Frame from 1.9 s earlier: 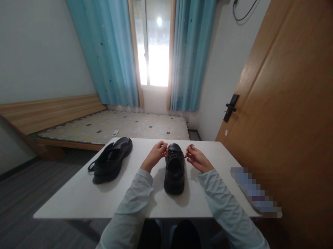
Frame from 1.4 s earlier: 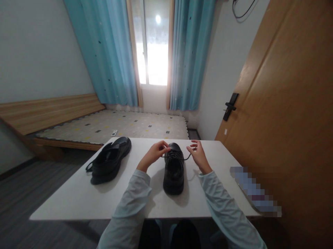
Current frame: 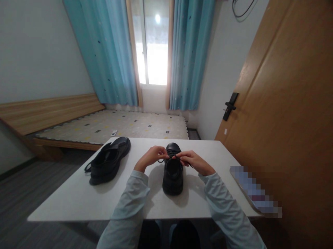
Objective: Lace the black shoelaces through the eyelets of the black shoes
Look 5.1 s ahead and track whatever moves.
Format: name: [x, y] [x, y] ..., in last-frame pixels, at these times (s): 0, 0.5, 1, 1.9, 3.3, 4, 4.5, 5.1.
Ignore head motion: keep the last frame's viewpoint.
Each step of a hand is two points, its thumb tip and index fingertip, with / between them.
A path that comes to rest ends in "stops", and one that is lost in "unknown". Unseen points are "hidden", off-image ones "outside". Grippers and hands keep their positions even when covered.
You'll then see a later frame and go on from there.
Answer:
left hand: [169, 157]/[167, 158] [167, 156]/[168, 155] [169, 152]/[172, 154] [174, 152]/[174, 151] [169, 155]/[170, 156] [168, 157]/[166, 159] [166, 158]/[164, 160] [163, 159]/[163, 161]
right hand: [179, 158]/[172, 158] [179, 156]/[173, 153] [179, 155]/[172, 152] [176, 154]/[173, 153] [177, 155]/[177, 156] [183, 158]/[184, 159] [183, 160]/[184, 162] [184, 162]/[185, 163]

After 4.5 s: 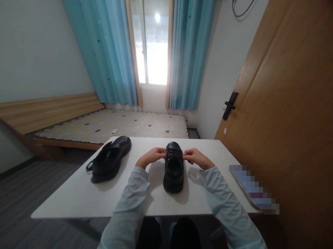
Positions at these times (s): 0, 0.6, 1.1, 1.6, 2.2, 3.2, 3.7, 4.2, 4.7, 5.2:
black laced shoe: [174, 167] [174, 167] [174, 167] [174, 167] [172, 168] [174, 164] [184, 153] [198, 146] [203, 144] [205, 144]
threaded black shoelace: [174, 154] [174, 155] [174, 155] [174, 155] [171, 152] [175, 153] [185, 144] [199, 139] [204, 137] [206, 137]
left hand: [166, 157]/[165, 159] [163, 158]/[163, 159] [165, 156]/[164, 157] [164, 147]/[163, 150] [166, 150]/[167, 148] [167, 151]/[167, 146] [165, 151]/[167, 147] [165, 152]/[167, 148] stops
right hand: [183, 159]/[184, 160] [184, 160]/[184, 161] [183, 159]/[185, 160] [183, 150]/[184, 150] [171, 163]/[170, 160] [167, 178]/[167, 169] [184, 163]/[182, 154] [198, 153]/[197, 146] [205, 150]/[204, 143] [206, 150]/[206, 142]

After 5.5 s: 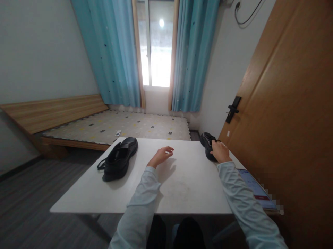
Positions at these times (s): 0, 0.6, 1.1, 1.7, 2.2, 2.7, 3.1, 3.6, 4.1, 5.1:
black unlaced shoe: [120, 158] [120, 158] [120, 158] [123, 159] [124, 158] [150, 155] [168, 162] [178, 167] [180, 165] [183, 166]
gray insole: hidden hidden hidden hidden hidden [133, 174] [149, 168] [156, 169] [156, 169] [159, 162]
loose black shoelace: [101, 165] [101, 165] [101, 165] [101, 165] [101, 165] [124, 161] [135, 160] [138, 160] stops
left hand: [172, 153]/[174, 151] [168, 150]/[171, 149] [162, 149]/[164, 148] [135, 157]/[135, 154] [130, 158]/[132, 151] [155, 156]/[159, 155] [178, 164]/[181, 165] [193, 172]/[194, 168] [189, 171]/[193, 168] [165, 157]/[161, 151]
right hand: [212, 151]/[212, 144] [181, 162]/[180, 160] [180, 164]/[178, 164] [182, 164]/[179, 163] [182, 164]/[179, 162] [182, 163]/[179, 160] [183, 156]/[182, 155] [185, 160]/[184, 150] [190, 158]/[187, 149] [194, 158]/[190, 149]

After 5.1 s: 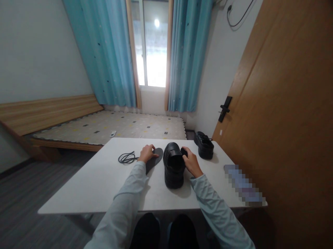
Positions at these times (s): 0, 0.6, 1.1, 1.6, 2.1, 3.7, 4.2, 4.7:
gray insole: [151, 161] [150, 161] [165, 169] [179, 169] [180, 176] [185, 170] hidden hidden
left hand: [157, 156]/[154, 150] [155, 142]/[157, 138] [168, 142]/[165, 144] [173, 142]/[171, 142] [172, 149]/[171, 147] [180, 162]/[177, 164] unknown
right hand: [184, 155]/[181, 148] [184, 156]/[182, 148] [182, 157]/[180, 148] [181, 156]/[177, 157] [179, 157]/[175, 154] [185, 154]/[176, 149] stops

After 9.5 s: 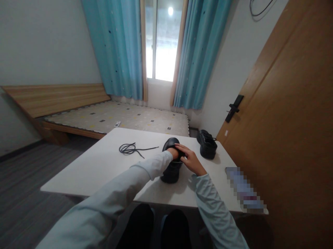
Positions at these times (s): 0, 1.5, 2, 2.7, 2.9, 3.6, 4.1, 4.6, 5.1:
left hand: [182, 154]/[186, 145] [189, 154]/[187, 148] [182, 152]/[185, 143] [181, 157]/[181, 157] [180, 162]/[175, 164] [175, 175]/[175, 165] [174, 178]/[169, 169] [175, 179]/[171, 172] [178, 159]/[179, 155]
right hand: [182, 158]/[174, 146] [181, 160]/[171, 146] [181, 159]/[171, 146] [180, 155]/[173, 145] [180, 154]/[173, 145] [181, 156]/[173, 145] [181, 156]/[173, 146] [183, 155]/[176, 150] [182, 155]/[179, 157]

